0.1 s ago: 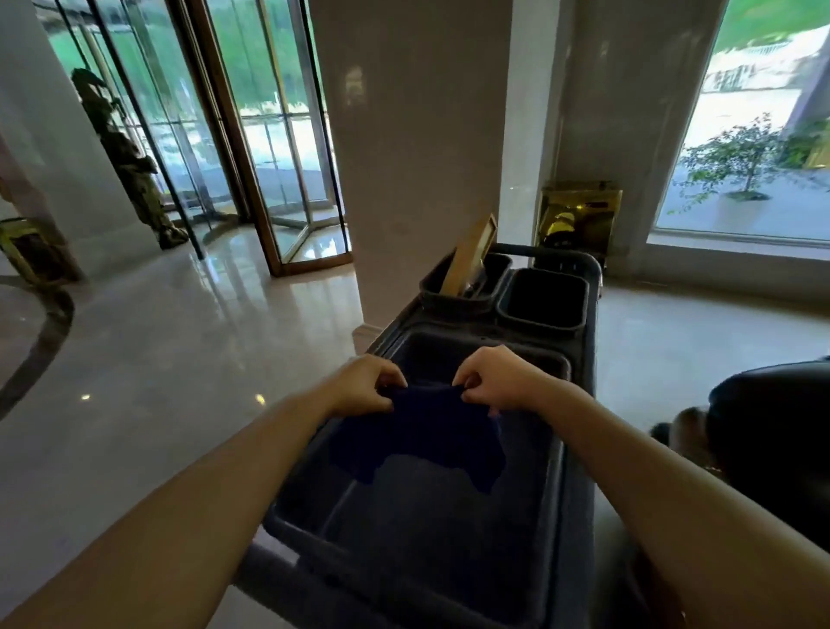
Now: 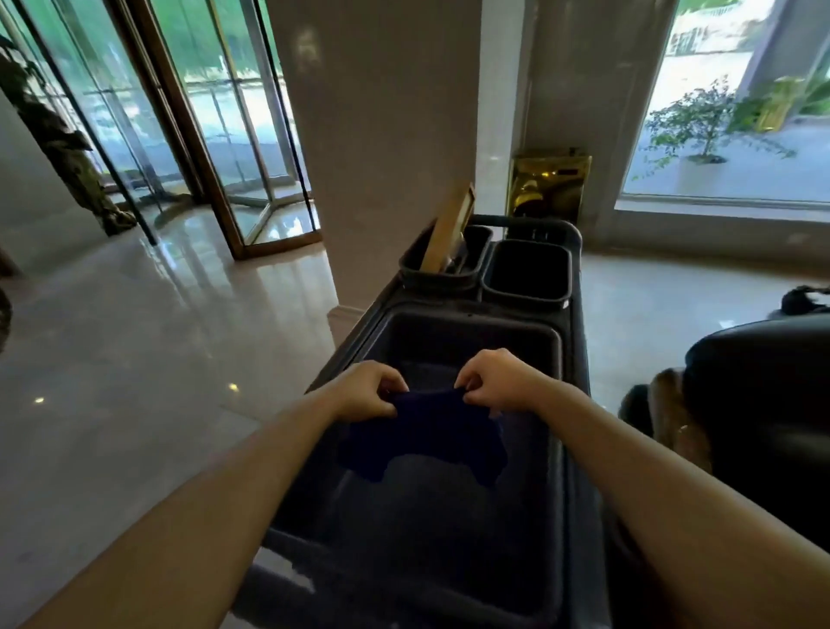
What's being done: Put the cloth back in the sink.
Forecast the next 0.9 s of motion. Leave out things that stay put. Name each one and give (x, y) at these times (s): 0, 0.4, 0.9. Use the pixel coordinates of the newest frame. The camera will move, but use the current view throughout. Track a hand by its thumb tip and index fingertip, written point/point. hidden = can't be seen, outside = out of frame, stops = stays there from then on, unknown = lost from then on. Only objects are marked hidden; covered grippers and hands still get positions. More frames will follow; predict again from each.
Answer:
dark blue cloth: (425, 431) (428, 491) (425, 505)
left hand: (391, 412)/(408, 402) (407, 466)/(424, 457) (423, 460)/(438, 444)
right hand: (468, 397)/(455, 398) (473, 475)/(467, 469) (486, 471)/(479, 460)

